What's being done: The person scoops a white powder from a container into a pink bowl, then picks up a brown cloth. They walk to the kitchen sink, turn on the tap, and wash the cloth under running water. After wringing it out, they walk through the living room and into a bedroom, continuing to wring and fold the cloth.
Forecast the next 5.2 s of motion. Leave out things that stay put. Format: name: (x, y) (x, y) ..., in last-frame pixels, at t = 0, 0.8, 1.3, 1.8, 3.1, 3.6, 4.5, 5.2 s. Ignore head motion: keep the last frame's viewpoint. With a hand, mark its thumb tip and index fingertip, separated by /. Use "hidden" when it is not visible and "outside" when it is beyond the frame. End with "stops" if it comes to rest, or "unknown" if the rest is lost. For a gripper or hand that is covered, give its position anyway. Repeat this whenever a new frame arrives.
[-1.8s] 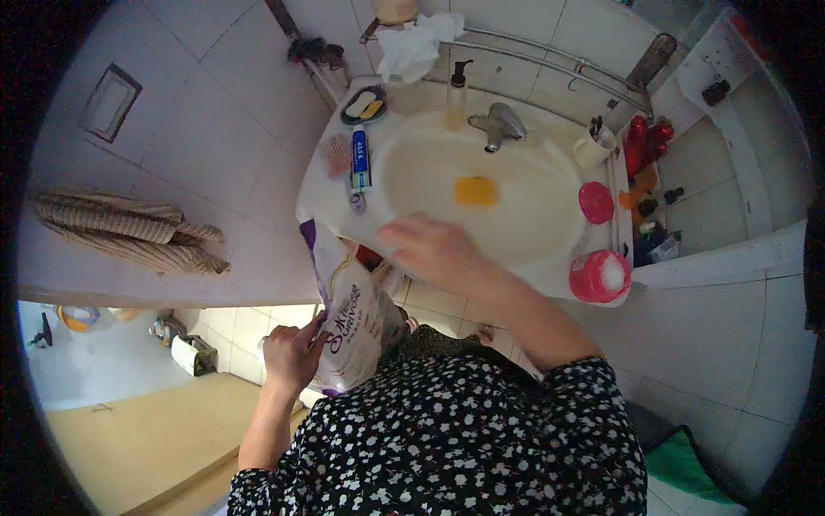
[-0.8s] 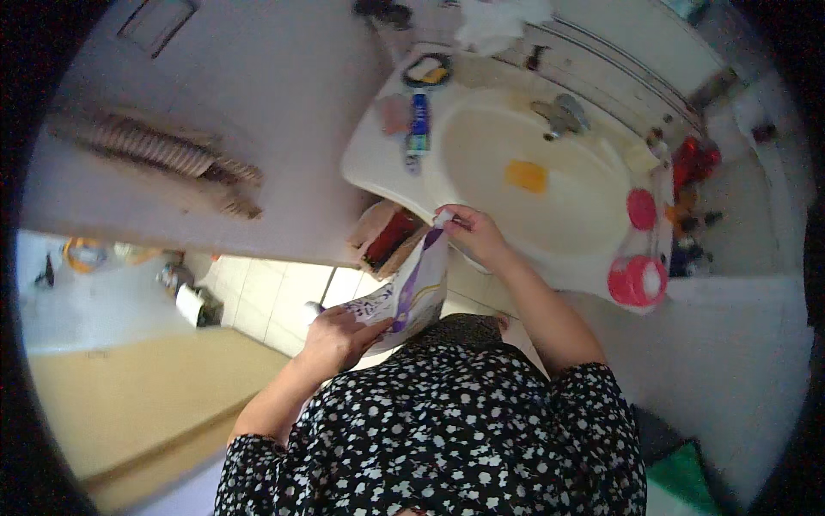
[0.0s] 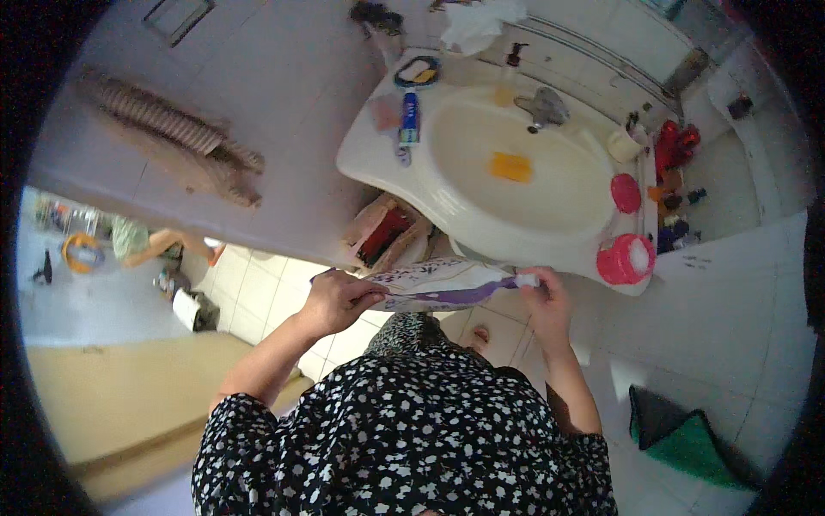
white and purple detergent pouch: (438, 283) (458, 311) (469, 308) hidden (467, 280) stops
pink jar of white powder: (625, 259) (625, 259) (625, 259) (625, 259) (624, 338) (632, 327) (384, 230) (406, 226)
round pink lid: (625, 192) (625, 192) (625, 192) (625, 192) (629, 194) (624, 231) stops
left hand: (379, 299)/(380, 291) (444, 320)/(443, 318) (456, 277)/(455, 269) (452, 260)/(450, 251) (623, 211)/(627, 169) (611, 253)/(628, 215) (383, 293)/(370, 179) (365, 250)/(383, 178)
right hand: (518, 289)/(522, 274) (532, 323)/(535, 313) (520, 311)/(526, 304) (584, 303)/(634, 311) (581, 346)/(636, 348) (592, 339)/(645, 334) (391, 294)/(423, 178) (404, 282)/(446, 197)

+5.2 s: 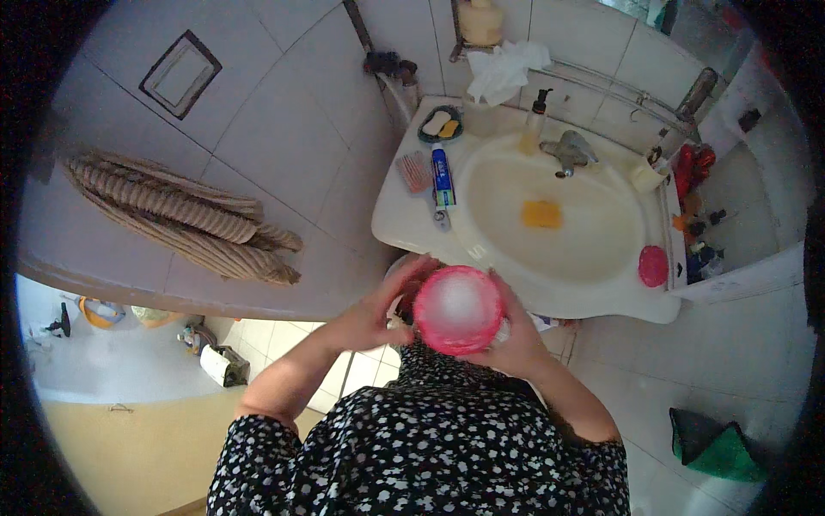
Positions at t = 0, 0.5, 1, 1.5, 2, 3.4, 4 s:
pink jar of white powder: (459, 310) (574, 333) (593, 387) (592, 421) (583, 451) (538, 283) (499, 258)
yellow rectangular sponge: (541, 213) (541, 213) (541, 213) (541, 213) (545, 216) (410, 221) (407, 215)
left hand: (421, 339)/(429, 260) (434, 191)/(457, 180) (441, 172)/(455, 168) (524, 225)/(535, 198) (525, 227)/(544, 202) (397, 241)/(401, 202) (472, 300)/(494, 202)
right hand: (458, 360)/(491, 270) (541, 365)/(605, 321) (558, 410)/(617, 402) (555, 432)/(610, 439) (547, 454)/(594, 473) (509, 319)/(572, 273) (481, 299)/(547, 246)

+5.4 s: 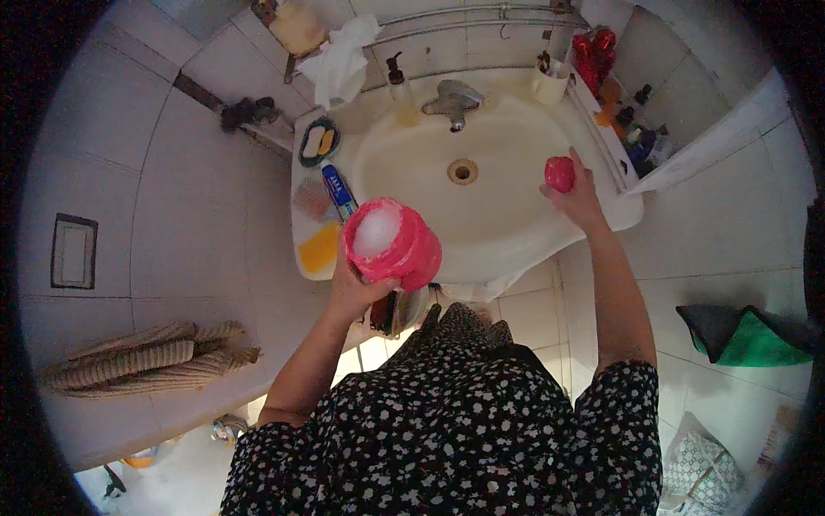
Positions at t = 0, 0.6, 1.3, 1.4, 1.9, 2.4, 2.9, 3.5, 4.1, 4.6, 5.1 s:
pink jar of white powder: (391, 245) (426, 235) (372, 254) (364, 258) (331, 276) (229, 482) (182, 451) hidden hidden hidden (124, 380)
left hand: (400, 280)/(360, 218) (434, 291)/(383, 193) (376, 312)/(349, 222) (374, 311)/(337, 226) (362, 325)/(321, 276) (248, 506)/(228, 489) (185, 440)/(178, 447) unknown
right hand: (542, 187)/(571, 152) (492, 230)/(438, 214) (375, 272)/(360, 226) (379, 254)/(349, 229) (359, 235)/(325, 261) (256, 366)/(250, 356) (235, 453)/(177, 436) (233, 354)/(212, 350) (355, 213)/(361, 185) (205, 419)/(191, 429) (168, 486)/(151, 488)

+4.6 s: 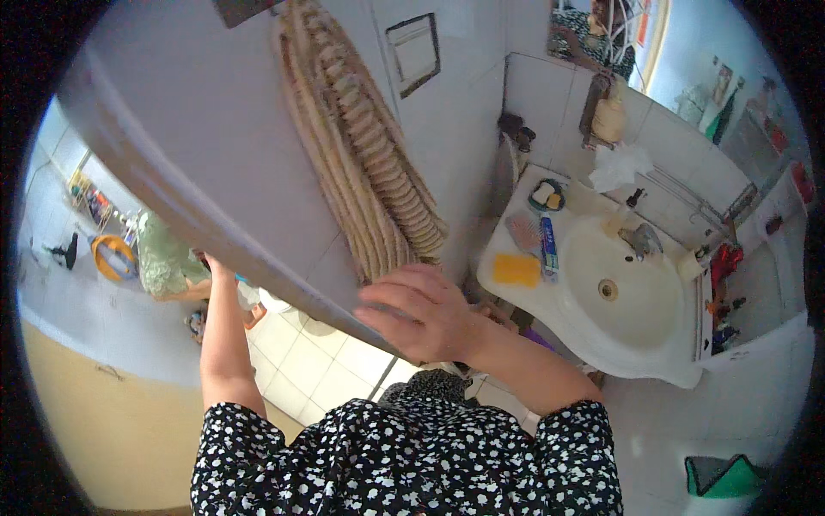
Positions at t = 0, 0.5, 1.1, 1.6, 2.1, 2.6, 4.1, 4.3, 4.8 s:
pink jar of white powder: hidden (200, 198) (223, 164) (225, 166) (227, 165) (232, 169) (216, 193) (216, 193) (210, 197)
right hand: (386, 317)/(369, 313) (228, 341)/(198, 321) (203, 227)/(194, 207) (251, 199)/(248, 178) (249, 191)/(255, 166) (232, 189)/(245, 158) (226, 198)/(243, 174) (226, 200)/(241, 174) (221, 199)/(236, 176)

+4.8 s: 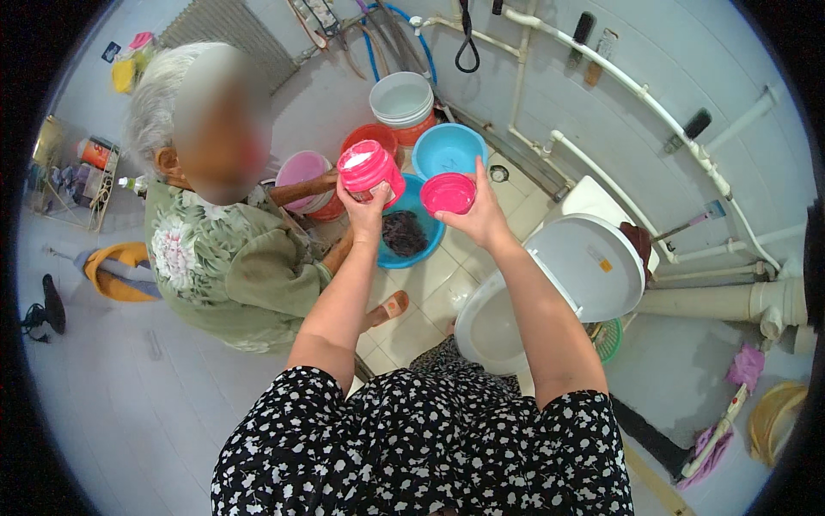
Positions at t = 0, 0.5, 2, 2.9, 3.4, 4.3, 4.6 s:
pink jar of white powder: (370, 174) (353, 167) (343, 157) (349, 196) stops
round pink lid: (449, 195) (420, 175) (420, 186) (474, 203) (582, 188) (613, 214) (613, 214)
brown cloth: (638, 244) (638, 244) (638, 244) (638, 244) (638, 244) (632, 259) (664, 316)
small white screw cap: (638, 263) (638, 263) (638, 263) (638, 263) (638, 263) (643, 281) (681, 326)
left hand: (387, 184)/(343, 172) (369, 175)/(322, 166) (362, 162)/(317, 155) (463, 242)/(463, 179) (562, 218)/(575, 163) (571, 200)/(588, 168) (592, 260)/(592, 234)
right hand: (439, 218)/(480, 160) (413, 199)/(452, 140) (410, 215)/(436, 152) (466, 230)/(491, 172) (612, 233)/(636, 211) (635, 282)/(643, 279) (667, 325)/(674, 328)

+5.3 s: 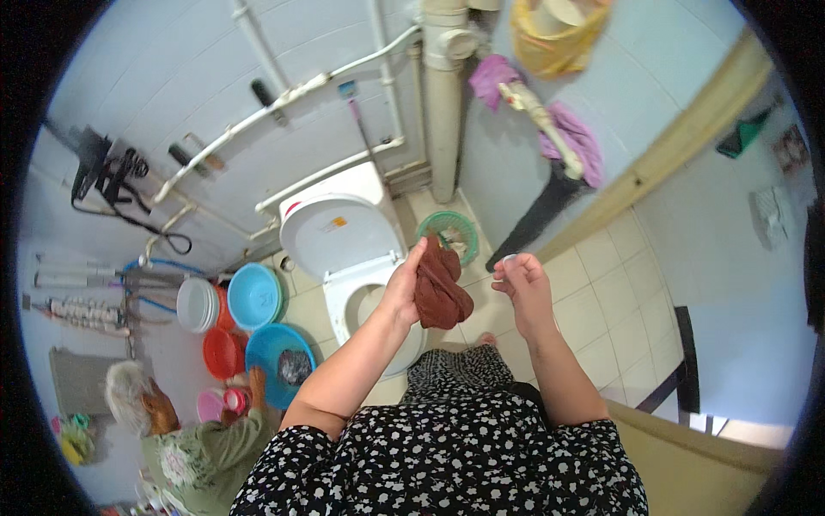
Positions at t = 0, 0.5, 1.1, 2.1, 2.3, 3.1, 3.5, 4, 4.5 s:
white and purple detergent pouch: hidden (601, 183) (601, 183) (601, 183) (604, 185) (592, 204) (603, 217) (677, 223) (723, 296)
brown cloth: (441, 286) (674, 284) (710, 253) (654, 182) (622, 181) (602, 194) (620, 209) (706, 213) (756, 276)
small white screw cap: (509, 259) (697, 280) hidden hidden hidden (680, 199) (688, 207) (724, 260) (761, 324)
left hand: (425, 242)/(444, 248) (676, 256)/(675, 257) (710, 244)/(713, 242) (651, 171)/(648, 169) (623, 171)/(615, 164) (607, 188)/(600, 188) (625, 203)/(616, 204) (708, 216)/(702, 218) (755, 280)/(751, 281)
right hand: (508, 264)/(505, 267) (701, 283)/(695, 273) (719, 242)/(716, 240) (700, 188)/(700, 194) (692, 190)/(694, 196) (677, 197)/(675, 197) (687, 206)/(683, 209) (721, 261)/(722, 260) (758, 326)/(760, 323)

